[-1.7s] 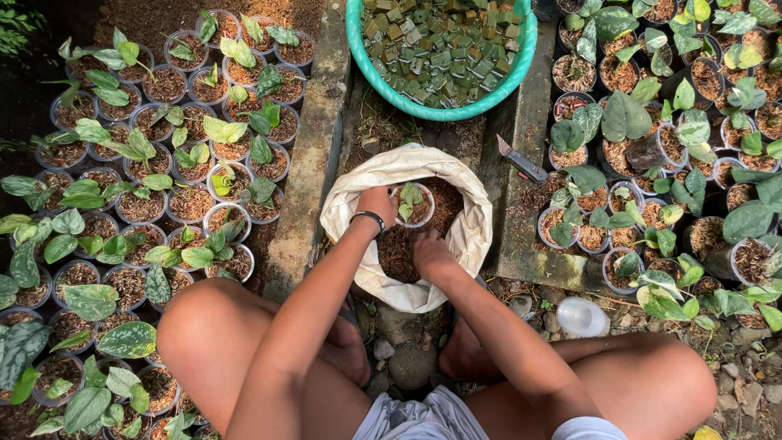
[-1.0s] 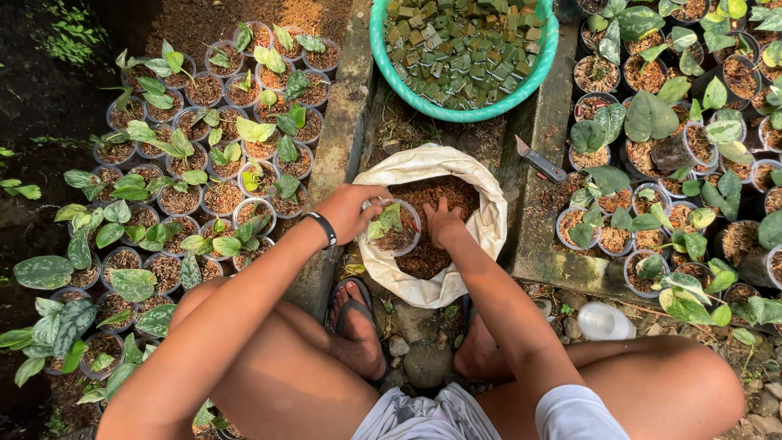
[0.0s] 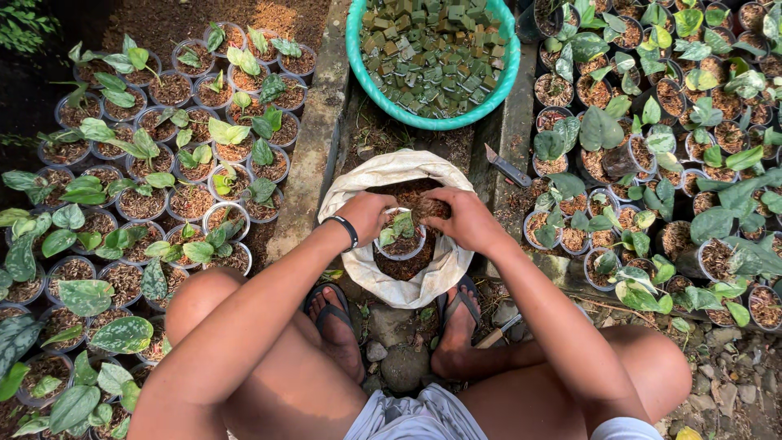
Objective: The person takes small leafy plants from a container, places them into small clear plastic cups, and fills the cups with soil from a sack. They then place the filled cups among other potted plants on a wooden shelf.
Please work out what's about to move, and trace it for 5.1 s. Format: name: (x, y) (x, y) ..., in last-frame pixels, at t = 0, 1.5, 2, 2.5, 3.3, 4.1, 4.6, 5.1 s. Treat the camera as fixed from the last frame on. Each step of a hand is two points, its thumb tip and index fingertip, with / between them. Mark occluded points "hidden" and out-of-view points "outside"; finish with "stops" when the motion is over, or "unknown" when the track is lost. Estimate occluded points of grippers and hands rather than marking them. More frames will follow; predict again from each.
clear plastic cup with small leafy plant: (400, 235) (414, 211) (434, 228) (427, 246) (424, 240) (422, 233) (429, 220) (428, 216)
left hand: (385, 216)/(396, 206) (394, 206)/(396, 194) (415, 205)/(417, 204) (420, 230)/(411, 227) (418, 221)/(409, 221) (418, 217)/(410, 212) (418, 217)/(407, 187) (411, 224)/(414, 196)
right hand: (425, 224)/(426, 196) (442, 220)/(449, 212) (451, 206)/(430, 211) (428, 228)/(418, 226) (441, 223)/(422, 223) (441, 226)/(427, 221) (439, 234)/(428, 215) (434, 235)/(427, 210)

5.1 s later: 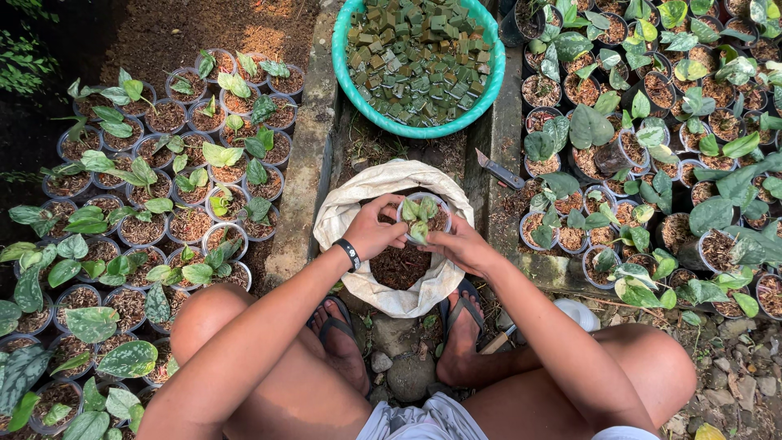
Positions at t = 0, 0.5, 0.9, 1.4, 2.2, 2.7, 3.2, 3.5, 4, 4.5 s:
clear plastic cup with small leafy plant: (423, 219) (422, 226) (420, 226) (423, 238) (440, 213) (402, 113) (230, 8) (148, 27) (142, 69) (149, 69)
left hand: (407, 227)/(408, 200) (407, 233)/(407, 206) (403, 231)/(407, 205) (407, 240)/(419, 215) (415, 214)/(428, 186) (366, 108)/(369, 93) (322, 157)/(318, 133) (313, 157)/(313, 135) (307, 156)/(309, 136) (311, 152)/(310, 128)
right hand: (429, 236)/(421, 213) (418, 240)/(413, 223) (436, 224)/(424, 212) (437, 225)/(425, 222) (451, 197)/(437, 191) (423, 102)/(419, 99) outside (152, 4)/(150, 4) (143, 43)/(141, 44) (148, 42)/(147, 43)

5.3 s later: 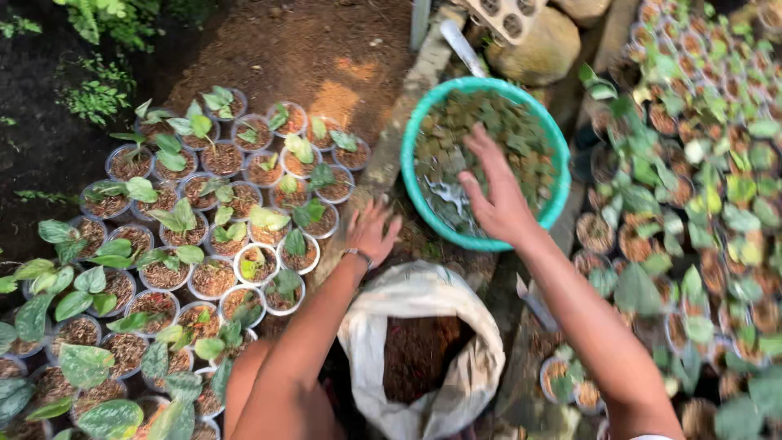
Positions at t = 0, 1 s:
white sack of soil: (420, 354) (445, 369)
left hand: (398, 220)/(390, 208) (365, 308)/(368, 280)
right hand: (466, 178)/(468, 140) (506, 353)/(514, 331)

